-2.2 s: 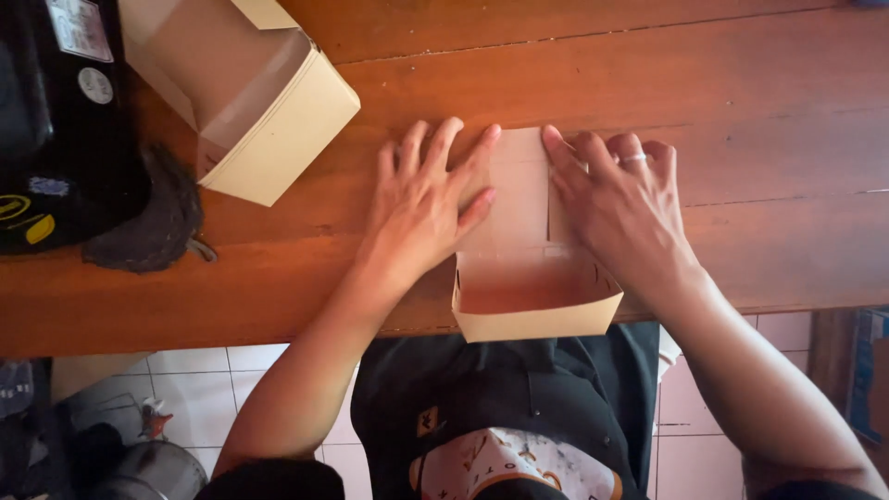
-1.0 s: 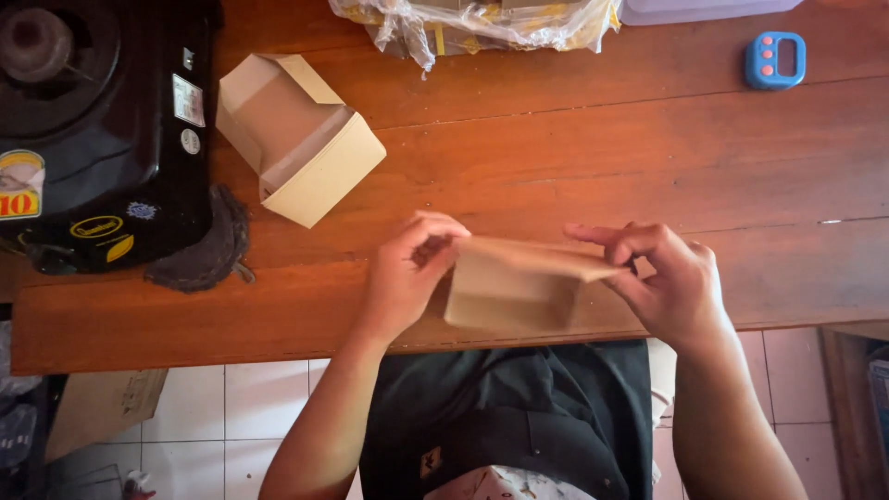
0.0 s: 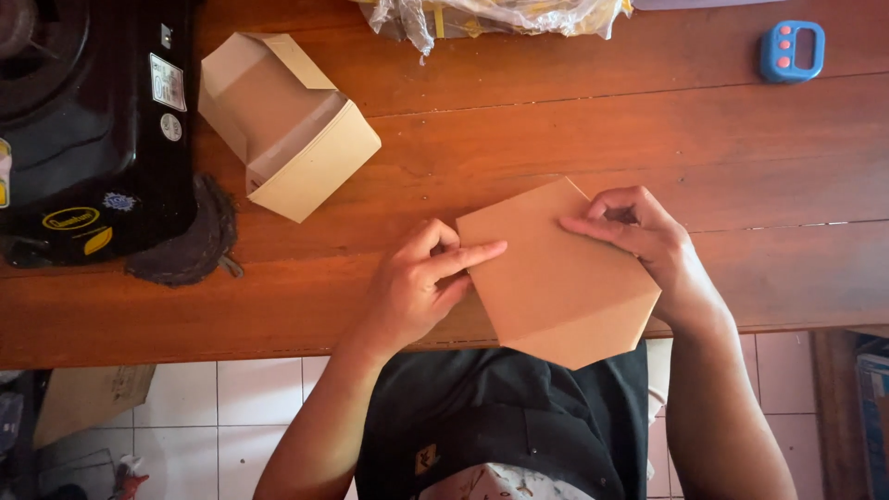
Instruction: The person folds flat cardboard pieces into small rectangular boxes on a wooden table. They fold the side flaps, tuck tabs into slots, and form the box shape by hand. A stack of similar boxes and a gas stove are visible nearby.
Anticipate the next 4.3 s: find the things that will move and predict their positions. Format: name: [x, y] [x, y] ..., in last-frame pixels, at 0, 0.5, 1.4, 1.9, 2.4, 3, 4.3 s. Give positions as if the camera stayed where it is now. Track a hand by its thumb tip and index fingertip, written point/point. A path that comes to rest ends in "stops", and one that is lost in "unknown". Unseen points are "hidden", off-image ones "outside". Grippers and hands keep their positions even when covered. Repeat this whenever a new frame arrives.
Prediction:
folded cardboard box: [558, 272] [524, 193] [438, 96] [378, 115] [372, 129] [393, 118] [424, 211]
stack of folded cardboard boxes: [289, 128] [289, 128] [289, 128] [289, 128] [281, 149] [255, 147] [388, 226]
left hand: [475, 275]/[496, 248] [480, 245]/[468, 260] [275, 218]/[279, 194] [343, 270]/[338, 264] [306, 218]/[293, 206] [332, 246]/[304, 196] [358, 206]/[362, 208]
right hand: [589, 255]/[580, 225] [565, 220]/[586, 231] [488, 121]/[486, 150] [431, 115]/[429, 117] [430, 134]/[447, 146] [438, 117]/[449, 124] [473, 134]/[470, 151]

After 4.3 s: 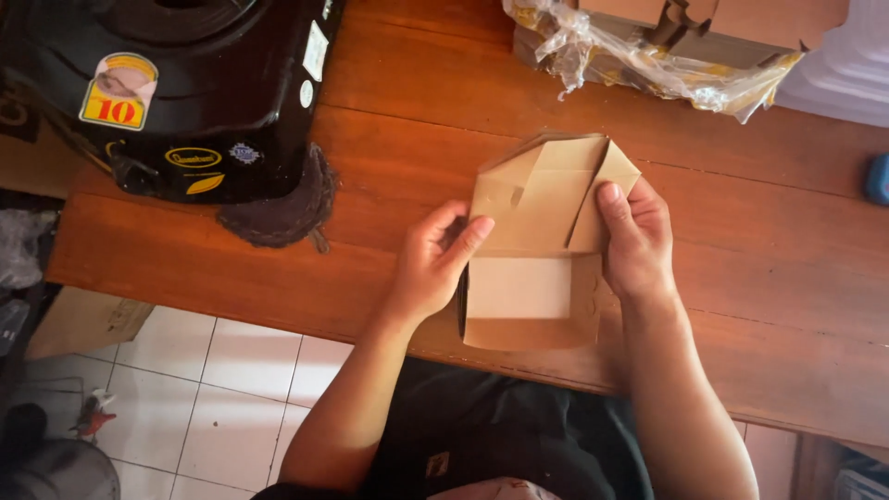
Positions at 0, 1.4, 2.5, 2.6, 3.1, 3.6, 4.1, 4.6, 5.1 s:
folded cardboard box: [539, 239] [527, 254] [405, 142] stops
stack of folded cardboard boxes: [528, 250] [522, 269] [485, 186] stops
flat cardboard box blank: [694, 17] [694, 17] [694, 17] [694, 17] outside outside outside [683, 255] [674, 242]
left hand: [496, 222]/[494, 224] [468, 205]/[478, 202] [483, 136]/[475, 100] [555, 99]/[554, 74] [597, 29]/[605, 16] [583, 15]/outside [621, 4]/outside [560, 297]/[572, 294] [577, 290]/[562, 282]
right hand: [613, 180]/[602, 194] [592, 214]/[588, 215] [666, 89]/[668, 79] [724, 55]/[726, 25] [756, 39]/[747, 34] [763, 13]/[757, 6] [885, 10]/[863, 19] [718, 342]/[711, 333] [625, 293]/[626, 293]

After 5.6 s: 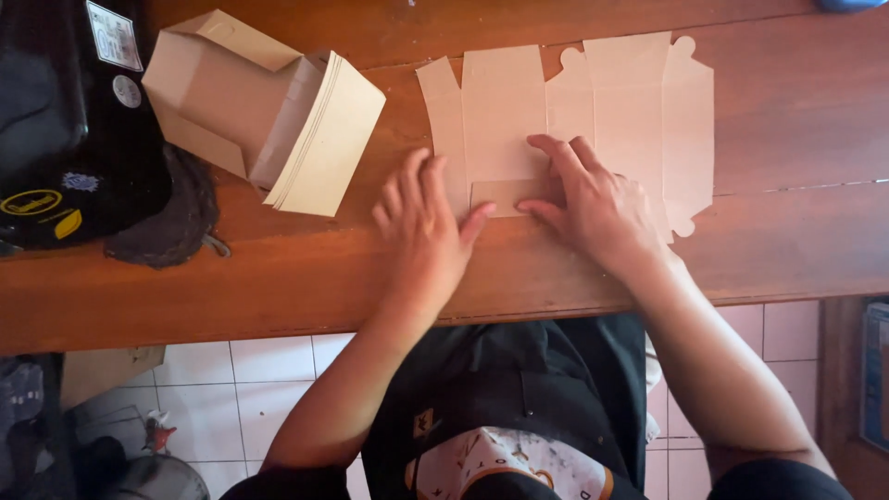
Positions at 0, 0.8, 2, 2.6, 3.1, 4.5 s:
flat cardboard box blank: [569, 136] [565, 148] [589, 144] [584, 173] [589, 166] [585, 207]
left hand: [493, 207]/[441, 159] [436, 250]/[447, 232] [453, 212]/[417, 167] [465, 187]/[435, 138] [468, 183]/[448, 142] [470, 193]/[465, 154]
right hand: [531, 210]/[530, 144] [518, 221]/[514, 194] [489, 219]/[507, 202] [506, 241]/[506, 212] [514, 224]/[507, 202] [498, 256]/[491, 230]

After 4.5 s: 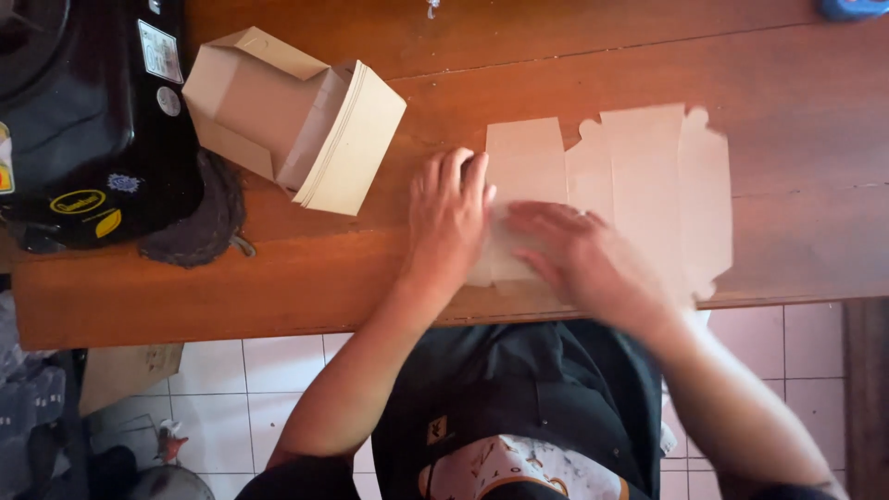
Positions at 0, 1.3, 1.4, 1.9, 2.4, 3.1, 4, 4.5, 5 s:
flat cardboard box blank: [600, 201] [597, 203] [595, 204] [598, 204] [602, 203] [600, 204] [586, 267] [582, 227] [582, 233]
left hand: [488, 193]/[483, 155] [496, 185]/[470, 170] [480, 165]/[471, 166] [490, 182]/[487, 151] [493, 185]/[489, 153] [498, 183]/[484, 148] [517, 216]/[528, 204] [535, 223]/[526, 182] [534, 215]/[533, 175]
right hand: [514, 252]/[508, 227] [533, 163]/[533, 140] [533, 161]/[529, 117] [533, 164]/[531, 121] [537, 168]/[534, 127] [535, 170]/[534, 135] [557, 219]/[543, 200] [542, 213]/[537, 184] [592, 196]/[581, 165]

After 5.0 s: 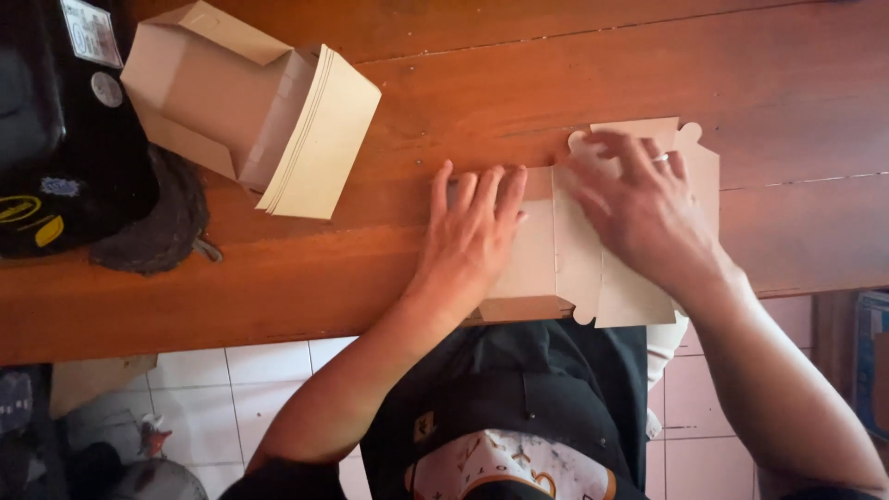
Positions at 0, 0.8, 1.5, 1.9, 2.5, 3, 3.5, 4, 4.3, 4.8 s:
flat cardboard box blank: [572, 233] [561, 220] [568, 223] [570, 225] [560, 204] [557, 197] [547, 203] [555, 205] stops
left hand: [521, 215]/[520, 171] [526, 214]/[514, 172] [549, 235]/[558, 173] [551, 299]/[549, 299] [520, 252]/[522, 251] [524, 254]/[512, 253] [534, 289]/[531, 247] [543, 313]/[539, 236] [554, 282]/[567, 261] [580, 263]/[579, 226]
right hand: [582, 193]/[571, 160] [561, 184]/[558, 164] [579, 211]/[593, 161] [593, 280]/[600, 225] [543, 278]/[557, 265] [537, 260]/[552, 246] [543, 259]/[567, 221] [581, 329]/[588, 263] [618, 313]/[602, 282] [610, 269]/[647, 220]

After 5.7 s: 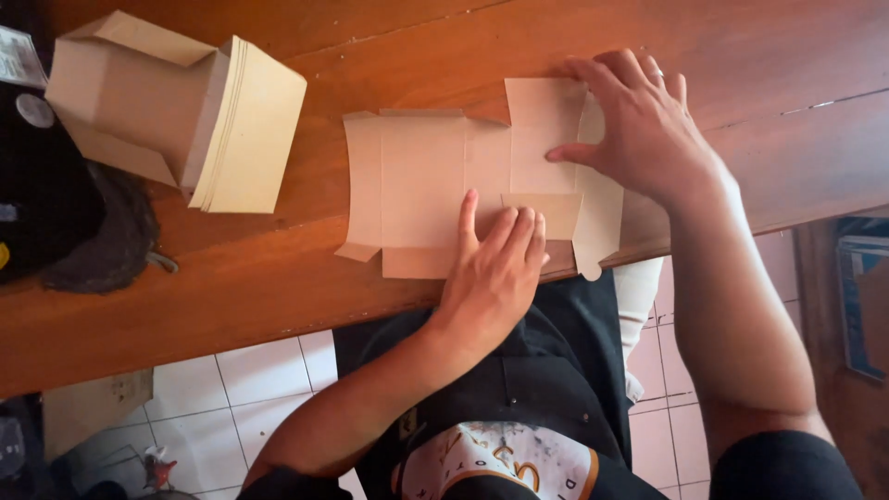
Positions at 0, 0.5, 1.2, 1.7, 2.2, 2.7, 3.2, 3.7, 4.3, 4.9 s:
flat cardboard box blank: [486, 181] [477, 189] [477, 196] [480, 195] [481, 196] [477, 195] [477, 178] [470, 196] [469, 204] [464, 206]
left hand: [541, 252]/[539, 216] [560, 259]/[536, 215] [544, 197]/[538, 146] [565, 217]/[563, 176] [568, 212]/[566, 180] [570, 205]/[564, 172] [557, 231]/[554, 231] [550, 256]/[546, 262] [582, 294]/[569, 250] [579, 281]/[587, 243]
right hand: [551, 162]/[567, 73] [568, 124]/[552, 122] [564, 172]/[551, 141] [592, 140]/[587, 71] [605, 142]/[592, 130] [616, 159]/[614, 131] [565, 290]/[578, 249] [564, 283]/[578, 243] [590, 245]/[590, 246] [585, 246]/[641, 215]

